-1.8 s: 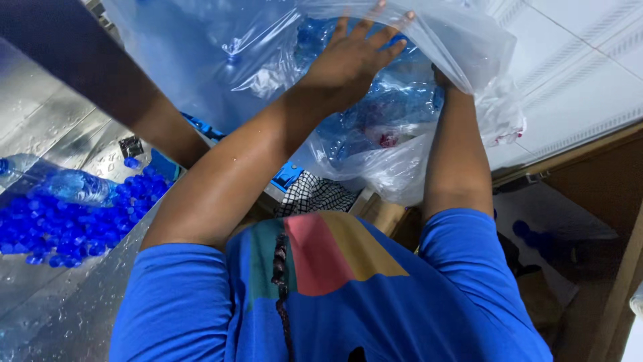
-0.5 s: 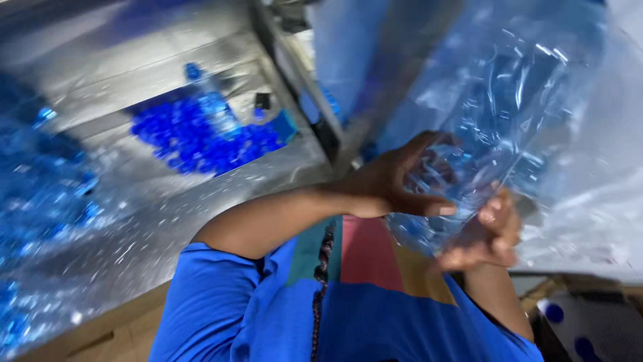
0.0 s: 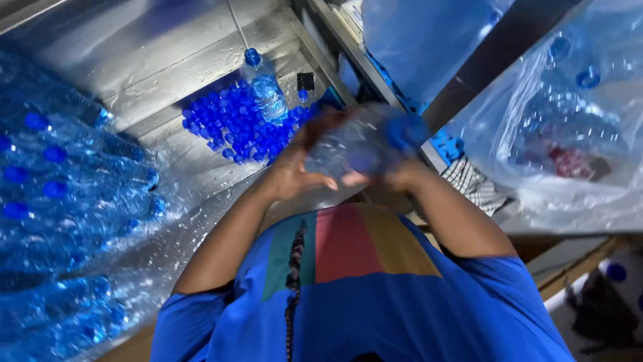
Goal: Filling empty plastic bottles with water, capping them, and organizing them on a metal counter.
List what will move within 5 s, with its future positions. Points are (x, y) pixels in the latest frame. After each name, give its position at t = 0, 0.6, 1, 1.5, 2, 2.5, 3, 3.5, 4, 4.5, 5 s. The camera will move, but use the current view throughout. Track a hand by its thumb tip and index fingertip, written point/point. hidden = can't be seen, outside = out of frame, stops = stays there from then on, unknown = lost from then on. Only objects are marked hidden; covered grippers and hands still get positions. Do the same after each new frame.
clear blue plastic bottle: (264, 88) (264, 88) (264, 88) (264, 88) (264, 88) (267, 84) (268, 81) (267, 81) (267, 80) (225, 85) (200, 146)
clear blue plastic bottle: (357, 149) (310, 90) (238, 101) (318, 90) (310, 89) (310, 99) (312, 102) (313, 97) (317, 30) (266, 65) (258, 79)
left hand: (340, 188)/(332, 121) (275, 124)/(267, 106) (272, 132)/(252, 108) (197, 114)/(173, 109) (254, 91)/(219, 67) (285, 88)/(255, 69) (288, 88)/(257, 69) (285, 90)/(256, 72) (286, 87)/(256, 69) (252, 91)/(210, 73) (227, 144)/(190, 130)
right hand: (355, 197)/(348, 153) (293, 122)/(326, 89) (254, 150)/(258, 96) (313, 134)/(330, 108) (306, 135)/(324, 102) (306, 137)/(323, 102) (306, 139)/(322, 103) (303, 136)/(319, 98) (309, 66)/(334, 39) (266, 90)/(281, 61) (261, 102)/(277, 71)

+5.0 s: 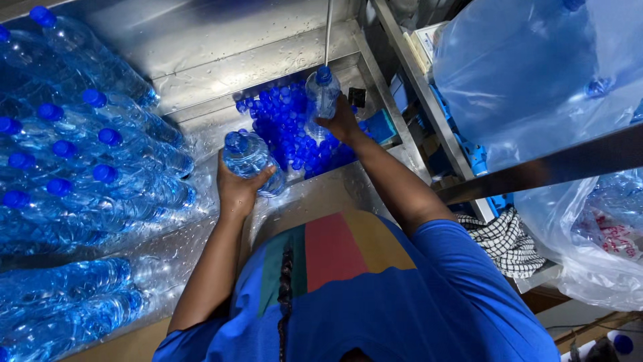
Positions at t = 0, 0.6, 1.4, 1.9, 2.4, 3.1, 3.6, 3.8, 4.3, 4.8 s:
clear blue plastic bottle: (252, 163) (278, 172) (309, 170) (331, 169) (325, 184) (295, 193) (288, 186) (283, 176) (300, 187) (175, 199)
blue bottle cap: hidden hidden hidden hidden (369, 190) (347, 177) hidden hidden hidden (128, 189)
left hand: (281, 166)/(244, 144) (297, 183)/(267, 150) (330, 191)/(307, 145) (341, 187)/(325, 150) (330, 203)/(336, 168) (310, 191)/(309, 175) (298, 199)/(293, 166) (295, 193)/(287, 163) (307, 180)/(308, 173) (206, 190)/(159, 206)
right hand: (311, 119)/(332, 90) (335, 135)/(334, 131) (303, 162)/(298, 152) (331, 162)/(328, 135) (367, 196)/(371, 177) (350, 171)/(344, 175) (323, 176)/(333, 170) (312, 147)/(326, 154) (344, 153)/(355, 169) (325, 166)/(330, 176)

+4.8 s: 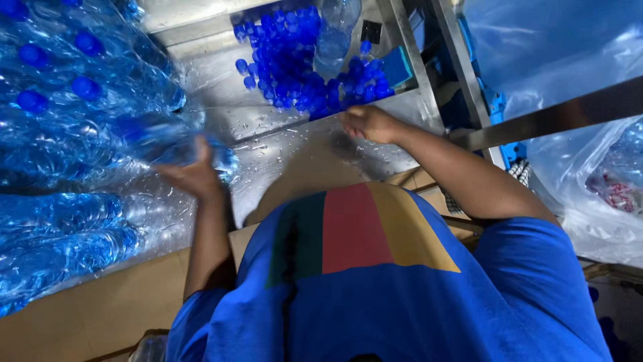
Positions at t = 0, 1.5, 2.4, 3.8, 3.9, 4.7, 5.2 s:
clear blue plastic bottle: (176, 146) (101, 203) stops
clear blue plastic bottle: hidden hidden hidden outside outside (404, 102) (444, 61)
blue bottle cap: (128, 129) (26, 207) stops
left hand: (211, 137)/(160, 151) (270, 96)/(260, 68) (335, 98)/(339, 95) outside outside (366, 132)/(360, 87) (271, 81)/(260, 73)
right hand: (342, 118)/(346, 129) (352, 122)/(350, 108) (513, 178)/(497, 163) outside outside (382, 126)/(415, 86) (420, 67)/(461, 46)

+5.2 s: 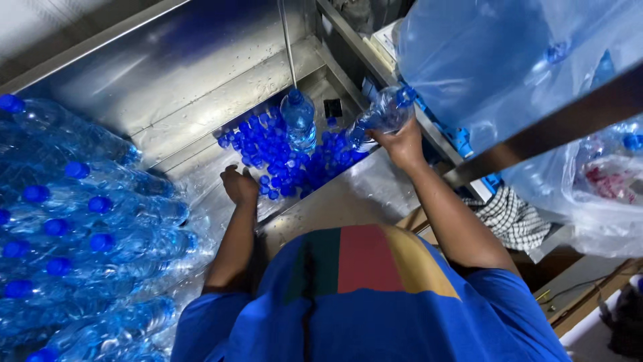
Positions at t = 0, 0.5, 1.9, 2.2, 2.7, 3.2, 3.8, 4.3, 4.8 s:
clear blue plastic bottle: (298, 121) (295, 117) (299, 116) (299, 116) (296, 117) (274, 160) (308, 172) (325, 178) (325, 192)
clear blue plastic bottle: (382, 117) (355, 98) (339, 88) (337, 87) (333, 85) (294, 120) stops
blue bottle cap: hidden hidden hidden hidden hidden hidden hidden (298, 181) (328, 168)
left hand: (250, 166)/(238, 163) (319, 128)/(273, 101) (316, 127)/(286, 110) (316, 127)/(287, 112) (313, 125)/(283, 112) (300, 162)/(262, 148) (326, 184)/(298, 159) (324, 195)/(295, 148) (339, 151)/(332, 125)
right hand: (363, 127)/(392, 100) (344, 110)/(370, 86) (327, 103)/(353, 71) (324, 103)/(350, 73) (318, 100)/(344, 70) (287, 134)/(297, 106) (283, 139)/(306, 104) (337, 127)/(315, 140) (352, 134)/(348, 127)

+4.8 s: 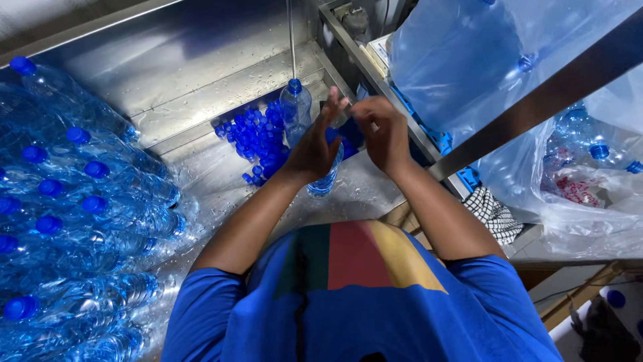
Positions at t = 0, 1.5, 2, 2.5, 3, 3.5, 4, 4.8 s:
clear blue plastic bottle: (325, 169) (350, 173) (298, 201) (150, 291) (113, 346) stops
blue bottle cap: (332, 135) hidden (347, 178) (96, 304) outside stops
left hand: (339, 133)/(335, 104) (360, 192)/(355, 157) (310, 198)/(316, 180) (178, 271)/(127, 315) (148, 313)/outside (210, 224)/(195, 221) (317, 168)/(314, 160) (529, 212)/(550, 194)
right hand: (352, 118)/(349, 112) (377, 143)/(390, 145) (343, 167)/(355, 179) (272, 180)/(286, 192) (243, 190)/(234, 178) (289, 177)/(281, 172) (342, 163)/(341, 142) (634, 186)/outside

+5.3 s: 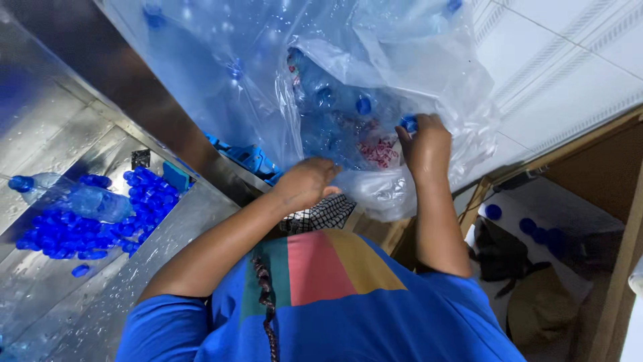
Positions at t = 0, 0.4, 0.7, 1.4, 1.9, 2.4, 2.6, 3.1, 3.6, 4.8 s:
clear blue plastic bottle: (75, 197) (75, 197) (75, 197) (75, 197) (75, 197) (75, 197) (81, 194) (95, 192) stops
clear blue plastic bottle: (367, 129) (397, 169) (267, 186) (165, 189) (185, 190) (184, 182) (182, 182) (182, 184) (185, 188) (193, 192)
pile of blue bottle caps: (95, 225) (95, 225) (95, 225) (95, 225) (95, 225) (95, 225) (95, 225) (110, 219) (118, 210) (118, 208)
left hand: (341, 192)/(338, 172) (328, 218)/(321, 137) (237, 252)/(232, 176) (110, 265)/(78, 251) (143, 243)/(128, 220) (117, 231)/(97, 228) (106, 214)/(51, 204) (122, 237)/(110, 239) (96, 212)/(59, 201) (98, 215)/(96, 215)
right hand: (400, 130)/(414, 119) (494, 161)/(471, 134) (307, 197)/(298, 127) (131, 218)/(154, 173) (160, 217)/(177, 177) (164, 208)/(177, 168) (164, 208)/(175, 170) (167, 210)/(174, 172) (163, 214)/(175, 179) (174, 216)/(183, 185)

